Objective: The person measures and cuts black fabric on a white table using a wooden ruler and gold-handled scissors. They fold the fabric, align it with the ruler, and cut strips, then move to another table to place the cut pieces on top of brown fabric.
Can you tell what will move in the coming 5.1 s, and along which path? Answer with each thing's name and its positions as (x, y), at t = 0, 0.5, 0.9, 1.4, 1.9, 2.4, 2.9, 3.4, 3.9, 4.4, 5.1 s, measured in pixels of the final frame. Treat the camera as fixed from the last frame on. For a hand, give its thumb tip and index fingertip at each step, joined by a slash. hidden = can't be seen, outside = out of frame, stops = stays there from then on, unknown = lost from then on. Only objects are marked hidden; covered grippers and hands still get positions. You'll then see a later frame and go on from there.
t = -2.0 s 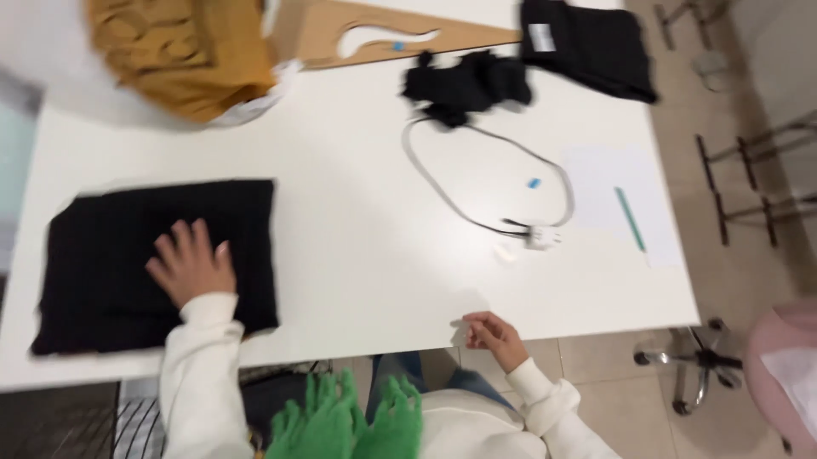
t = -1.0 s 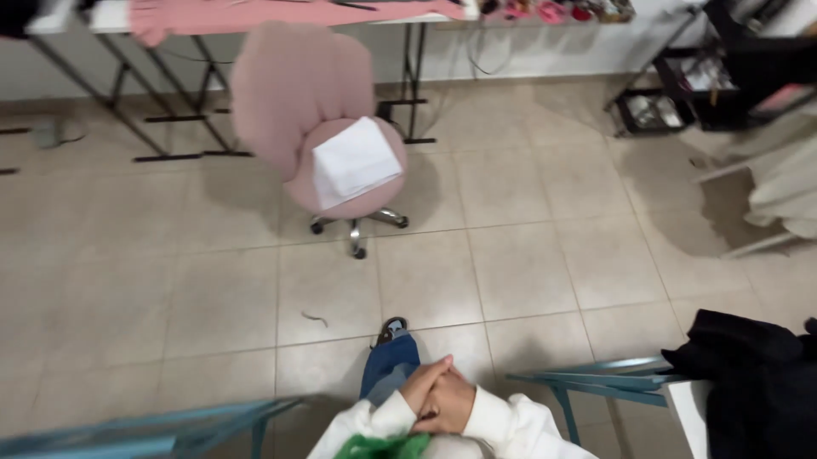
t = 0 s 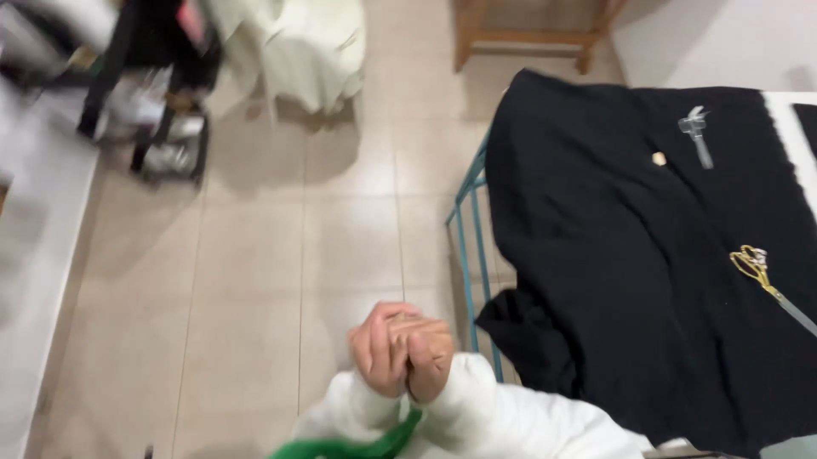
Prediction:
large black fabric sheet: (664, 261) (664, 261) (664, 261) (664, 261) (664, 261) (664, 261) (664, 261) (664, 261) (664, 261) (664, 261) (603, 362)
small silver scissors: (697, 136) (697, 136) (697, 136) (697, 136) (697, 136) (697, 136) (697, 136) (688, 207) (673, 214) (677, 229) (451, 346)
black fabric strip: (808, 128) (808, 128) (808, 128) (808, 128) (808, 128) (808, 128) (808, 128) (808, 128) (808, 128) outside (770, 310)
left hand: (377, 326)/(401, 316) (446, 66)/(454, 63) (482, 29)/(475, 35) (495, 6)/(487, 6) (587, 28)/(604, 36) (676, 81)/(659, 80) (733, 164)/(728, 169) (696, 187)/(711, 203) (766, 234)/(785, 247) outside outside
right hand: (409, 339)/(399, 374) (454, 59)/(423, 61) (481, 32)/(460, 33) (494, 1)/(489, 6) (574, 56)/(592, 51) (675, 82)/(653, 82) (694, 174)/(696, 182) (662, 209)/(666, 216) (653, 216)/(647, 217) (654, 236)/(654, 240) (447, 350)/(443, 349)

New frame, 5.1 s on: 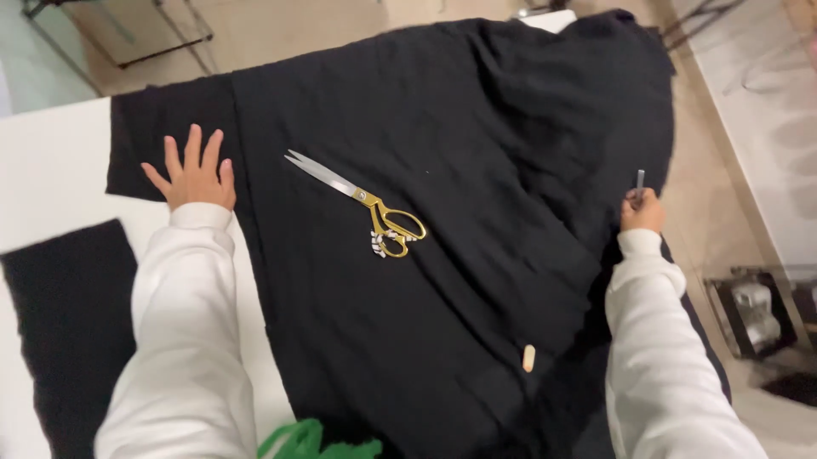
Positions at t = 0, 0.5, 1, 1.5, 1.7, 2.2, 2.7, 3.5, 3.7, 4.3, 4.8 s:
large black fabric sheet: (447, 236) (452, 236) (469, 245) (491, 274) (492, 281) (491, 247) (463, 227) (431, 264) (423, 228) (404, 195) (410, 194)
gold-handled scissors: (364, 200) (364, 200) (364, 200) (364, 200) (364, 200) (364, 200) (364, 200) (323, 211) (319, 201) (342, 174) (360, 162)
small silver scissors: (638, 194) (617, 205) (535, 365) (525, 350) (532, 377) (564, 397) outside hidden hidden hidden hidden
small beige tailor's chalk: (529, 358) (529, 358) (525, 331) hidden hidden hidden hidden hidden hidden hidden hidden
left hand: (227, 169)/(217, 138) (240, 202)/(223, 171) (392, 382)/(382, 344) outside outside outside outside (106, 265)/(104, 250) (105, 163)/(98, 136) (154, 79)/(145, 72) (203, 43)/(184, 33)
right hand: (626, 197)/(631, 197) (610, 199)/(625, 179) (529, 365)/(542, 348) (522, 349)/(533, 346) (529, 375)/(538, 368) (567, 404)/(574, 395) (262, 455)/(273, 436) (323, 248)/(321, 219) (324, 217)/(324, 193) (326, 174)/(336, 167) (340, 154)/(342, 149)

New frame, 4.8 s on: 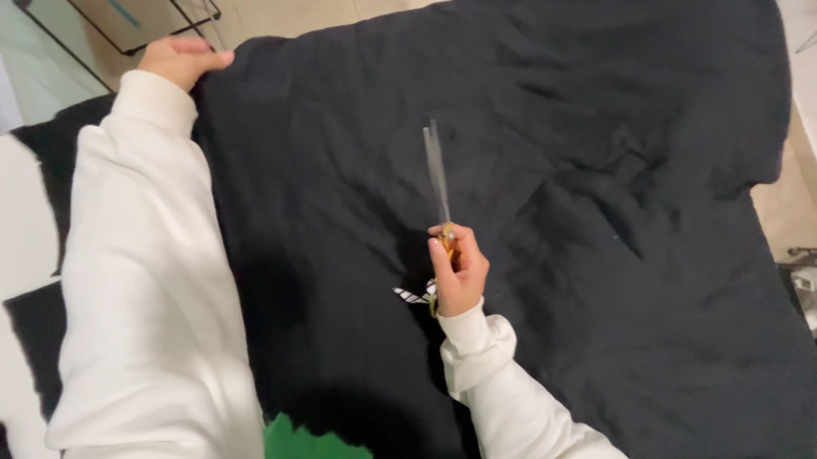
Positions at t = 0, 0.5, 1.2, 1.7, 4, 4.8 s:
large black fabric sheet: (485, 242) (459, 253) (465, 243) hidden hidden (471, 224)
gold-handled scissors: (447, 236) (413, 279) (377, 307) (375, 315) (349, 319) (352, 323)
left hand: (227, 67)/(200, 52) (168, 111)/(164, 109) (141, 70)/(119, 68) unknown
right hand: (434, 244)/(436, 237) (411, 288)/(400, 278) (372, 318)/(376, 321) (370, 325)/(372, 329) (349, 332)/(360, 321) (351, 339)/(358, 324)

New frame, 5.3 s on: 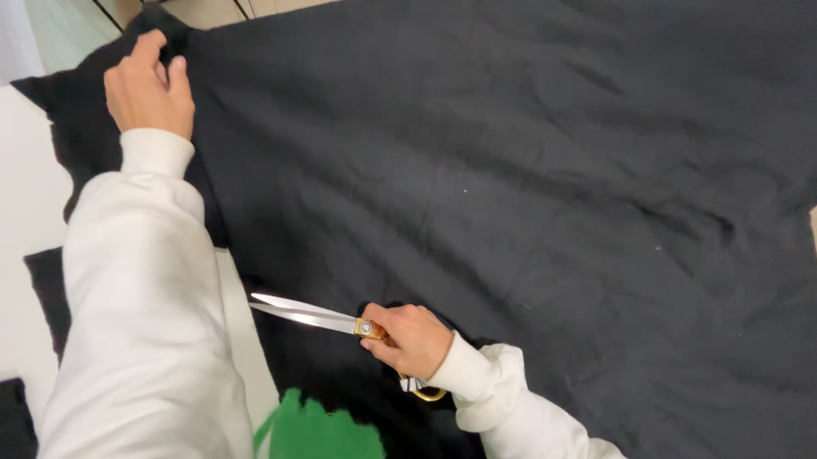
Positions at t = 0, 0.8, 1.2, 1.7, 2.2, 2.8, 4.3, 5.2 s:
large black fabric sheet: (492, 223) (511, 215) (529, 231) (559, 313) (567, 364) (553, 325) (625, 364) (623, 340)
gold-handled scissors: (364, 329) (361, 358) (370, 362) (512, 238) (513, 203) stops
left hand: (174, 67)/(165, 48) (336, 130)/(316, 71) (344, 190)/(330, 141) (378, 401)/(360, 356) outside/(318, 454) (313, 382)/(300, 399) outside outside
right hand: (364, 343)/(371, 328) (379, 372)/(373, 364) (392, 382)/(389, 374) (508, 282)/(519, 266) outside outside outside outside

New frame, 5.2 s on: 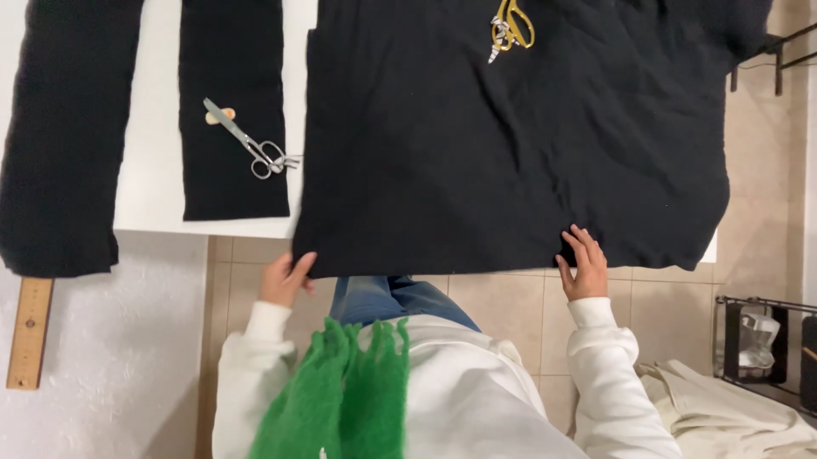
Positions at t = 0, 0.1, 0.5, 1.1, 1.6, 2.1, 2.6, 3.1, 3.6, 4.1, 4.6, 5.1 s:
large black fabric sheet: (517, 115) (513, 111) (525, 110) (514, 50) (468, 4) stops
small silver scissors: (246, 142) (246, 142) (246, 142) (246, 142) (246, 142) (246, 142) (246, 142) (246, 142) (246, 142) (246, 142) (246, 142) (216, 84)
small beige tailor's chalk: (220, 116) (220, 116) (220, 116) (220, 116) (220, 116) (220, 116) (220, 116) (220, 116) (220, 116) (220, 116) (220, 116) (190, 76)
left hand: (318, 261)/(316, 268) (314, 263)/(314, 266) (315, 267)/(313, 267) (300, 242)/(292, 240) outside outside outside outside (319, 57)/(318, 13) (259, 187)/(262, 149) (158, 152)/(157, 133) (130, 77)/(111, 42)
right hand: (558, 256)/(565, 233) (561, 258)/(567, 236) (572, 263)/(580, 254) (540, 186)/(548, 183) (341, 26)/outside (342, 28)/outside (347, 19)/outside (347, 19)/outside (341, 34)/outside (255, 76)/(242, 29) (181, 116)/(167, 84) (172, 81)/(173, 61)

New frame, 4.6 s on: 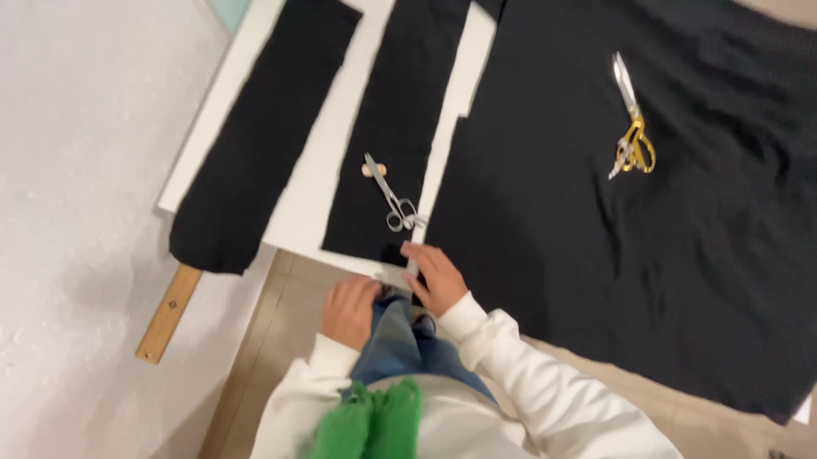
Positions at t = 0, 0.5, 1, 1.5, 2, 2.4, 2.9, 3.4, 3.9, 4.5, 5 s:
small silver scissors: (389, 195) (370, 213) (508, 262) (519, 261) stops
small beige tailor's chalk: (374, 170) (351, 204) (338, 203) (285, 181) (285, 181) (285, 181) (285, 181) (285, 181) (285, 181) hidden hidden
black fabric strip: (402, 115) (402, 115) (402, 115) (380, 134) (375, 181) (375, 187) (359, 196) (375, 189) (393, 252) (501, 156) (480, 196)
left hand: (370, 299)/(374, 283) (351, 224)/(347, 198) (342, 209)/(333, 204) (293, 226)/(282, 211) (301, 294)/(295, 287) (302, 316)/(298, 301) (293, 317)/(292, 302) (328, 321)/(350, 295) (353, 179)/(371, 181) (513, 20)/(521, 9) (491, 64)/(486, 64)
right hand: (404, 277)/(404, 252) (381, 230)/(386, 215) (505, 273)/(513, 259) (345, 290)/(338, 248) (372, 199)/(365, 166) (387, 119)/(390, 89) (395, 135)/(402, 113) (391, 273)/(370, 269) (411, 359)/(408, 343) (491, 302)/(497, 275) (485, 360)/(489, 354)

